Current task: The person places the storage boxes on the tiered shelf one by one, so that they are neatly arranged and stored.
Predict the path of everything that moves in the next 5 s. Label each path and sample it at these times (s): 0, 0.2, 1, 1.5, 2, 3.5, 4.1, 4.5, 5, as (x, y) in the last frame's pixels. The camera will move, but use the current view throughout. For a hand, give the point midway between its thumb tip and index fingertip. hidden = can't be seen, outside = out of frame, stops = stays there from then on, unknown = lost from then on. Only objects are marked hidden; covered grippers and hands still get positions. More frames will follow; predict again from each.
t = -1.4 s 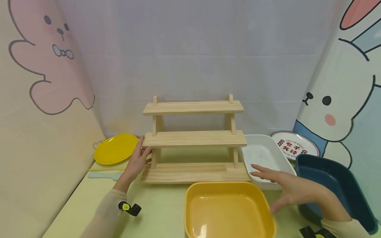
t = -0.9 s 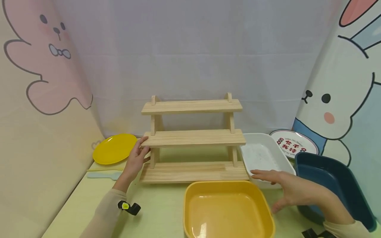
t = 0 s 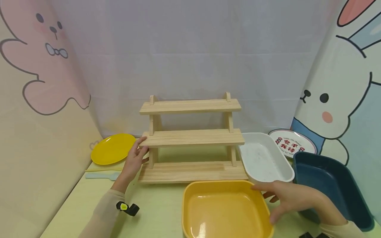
yellow storage box: (227, 210) (227, 211) (225, 211) (224, 211) (224, 211) (212, 214) (212, 210) (213, 205) (211, 195)
right hand: (257, 202) (258, 206) (264, 215) (254, 205) (264, 218) (251, 225) (253, 220) (255, 215) (258, 202)

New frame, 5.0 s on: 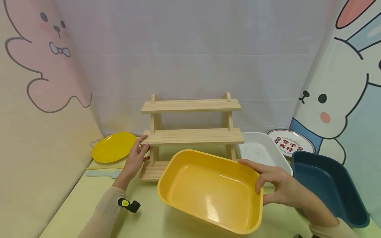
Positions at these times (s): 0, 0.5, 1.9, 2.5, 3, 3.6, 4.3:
yellow storage box: (211, 192) (208, 167) (192, 104) (192, 101) (191, 99) stops
right hand: (257, 198) (254, 173) (222, 107) (216, 102) (217, 97) stops

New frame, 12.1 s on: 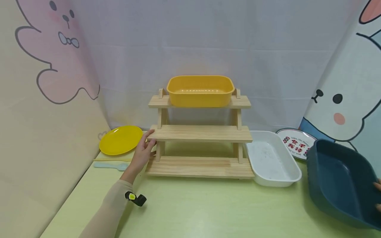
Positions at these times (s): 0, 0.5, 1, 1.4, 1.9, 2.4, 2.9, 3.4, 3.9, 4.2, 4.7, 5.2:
dark blue storage box: hidden hidden hidden (267, 158) (226, 143) (208, 135) (203, 132) (202, 132) (202, 132) (202, 132) (202, 132) (201, 129)

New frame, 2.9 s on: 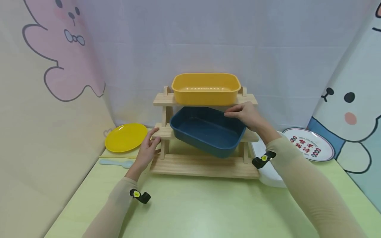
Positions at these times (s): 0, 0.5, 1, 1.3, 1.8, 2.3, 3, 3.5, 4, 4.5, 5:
dark blue storage box: (208, 131) (207, 131) (207, 131) (207, 131) (207, 131) (206, 128) (205, 127) (205, 124) stops
right hand: (224, 113) (238, 111) (236, 135) (230, 141) (229, 141) (230, 137) (229, 131) (232, 129) (233, 130) (232, 132) (230, 130)

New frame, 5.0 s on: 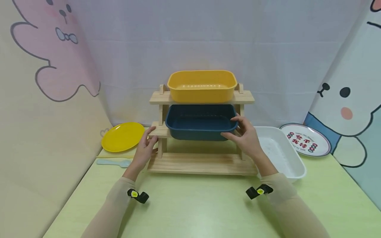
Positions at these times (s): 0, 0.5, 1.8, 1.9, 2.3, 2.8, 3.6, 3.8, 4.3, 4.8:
right hand: (227, 128) (227, 126) (227, 126) (227, 125) (228, 125) (242, 130) (292, 137) (293, 145) (290, 154) (290, 164)

